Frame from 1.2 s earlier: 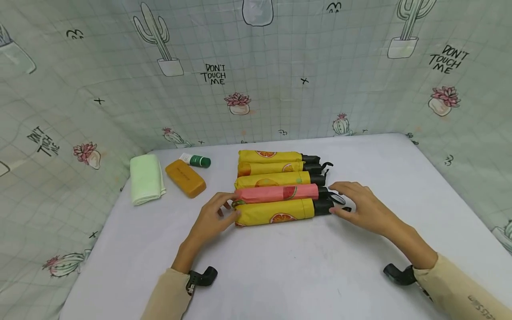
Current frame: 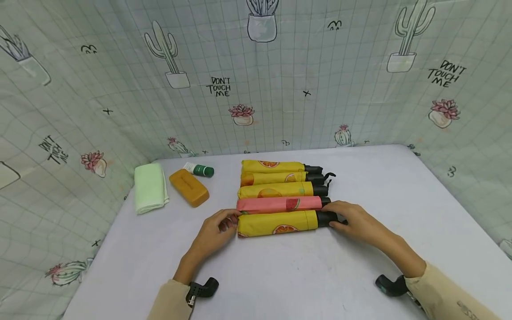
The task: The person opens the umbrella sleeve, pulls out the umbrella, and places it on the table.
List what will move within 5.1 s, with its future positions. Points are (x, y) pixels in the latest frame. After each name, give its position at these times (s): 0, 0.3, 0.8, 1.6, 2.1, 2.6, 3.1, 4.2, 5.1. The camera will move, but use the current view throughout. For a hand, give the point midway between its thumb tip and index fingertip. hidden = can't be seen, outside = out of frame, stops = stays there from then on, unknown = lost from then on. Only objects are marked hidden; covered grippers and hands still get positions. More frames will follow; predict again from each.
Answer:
black folded umbrella with yellow tip: (325, 219) (325, 219) (327, 221) (336, 217) (340, 216) (344, 216) (349, 215) (358, 216) (370, 217)
right hand: (327, 215) (326, 215) (332, 216) (352, 213) (360, 212) (369, 212) (377, 211) (394, 212) (412, 213)

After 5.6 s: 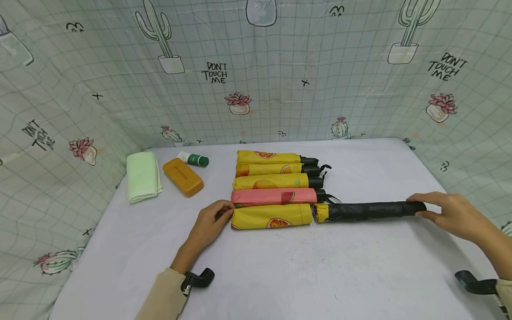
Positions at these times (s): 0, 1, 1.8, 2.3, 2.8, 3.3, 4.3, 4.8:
black folded umbrella with pink tip: (321, 195) (321, 195) (321, 195) (321, 195) (321, 194) (322, 194) (329, 190) (335, 190)
left hand: (236, 208) (233, 198) stops
right hand: (412, 207) (404, 202) (335, 188) (323, 192) (317, 193) (319, 194) (336, 190) (349, 188)

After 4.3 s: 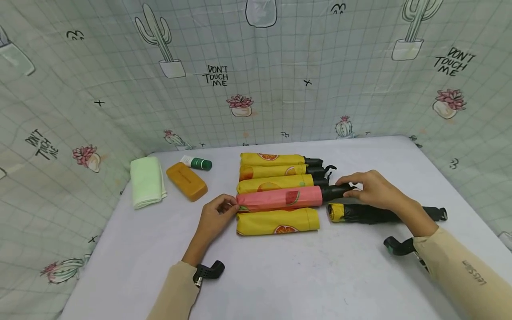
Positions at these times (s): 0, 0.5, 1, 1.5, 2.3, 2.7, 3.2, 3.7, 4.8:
black folded umbrella with pink tip: (334, 191) (341, 191) (346, 190) (350, 189) (358, 188) (361, 185) (368, 186) (373, 185) (383, 187)
right hand: (341, 190) (355, 188) (364, 186) (372, 185) (386, 182) (389, 178) (401, 179) (410, 178) (425, 181)

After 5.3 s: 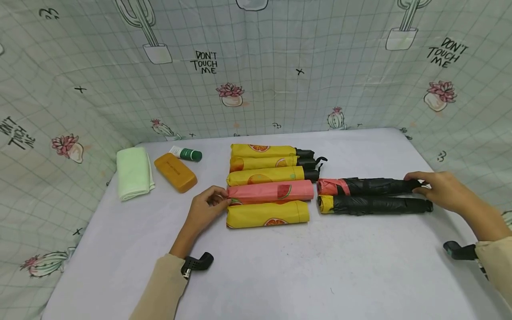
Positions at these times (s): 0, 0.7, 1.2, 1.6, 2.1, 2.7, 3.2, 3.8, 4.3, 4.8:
black folded umbrella with yellow streaks: (311, 175) (311, 175) (311, 175) (311, 175) (311, 172) (313, 169) (315, 166) (321, 164) (324, 163) (326, 162)
left hand: (231, 197) (232, 176) stops
right hand: (408, 185) (365, 166) (326, 168) (311, 175) (308, 175) (315, 170) (320, 167) (331, 165) (337, 163) (341, 161)

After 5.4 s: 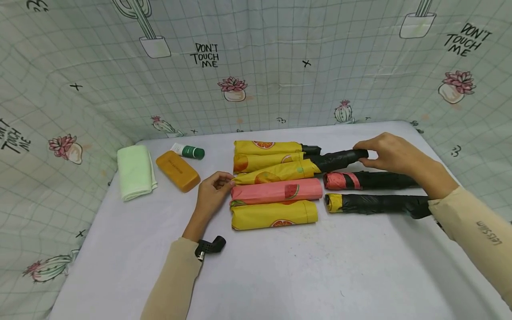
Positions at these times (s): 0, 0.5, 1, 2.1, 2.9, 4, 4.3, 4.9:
black folded umbrella with yellow streaks: (338, 159) (345, 158) (352, 158) (364, 159) (370, 158) (377, 165) (376, 166) (392, 164)
right hand: (357, 158) (370, 154) (379, 153) (401, 153) (408, 152) (416, 163) (413, 165) (376, 154)

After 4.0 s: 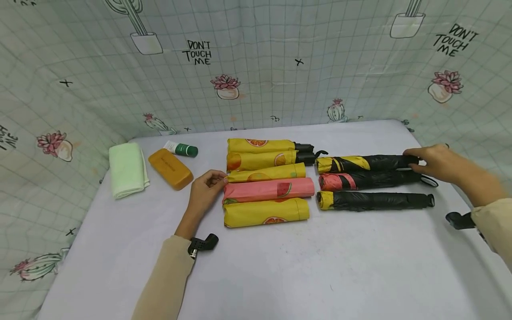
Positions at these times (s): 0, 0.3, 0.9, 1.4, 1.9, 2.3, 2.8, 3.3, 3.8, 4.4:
black folded umbrella: (305, 157) (305, 157) (305, 157) (305, 157) (303, 156) (304, 152) (305, 151) (310, 147) (316, 147) (320, 146)
left hand: (229, 177) (229, 176) (228, 159) (230, 162) stops
right hand: (406, 161) (403, 163) (367, 152) (325, 154) (308, 158) (306, 152) (308, 151) (319, 147) (330, 145) (339, 143)

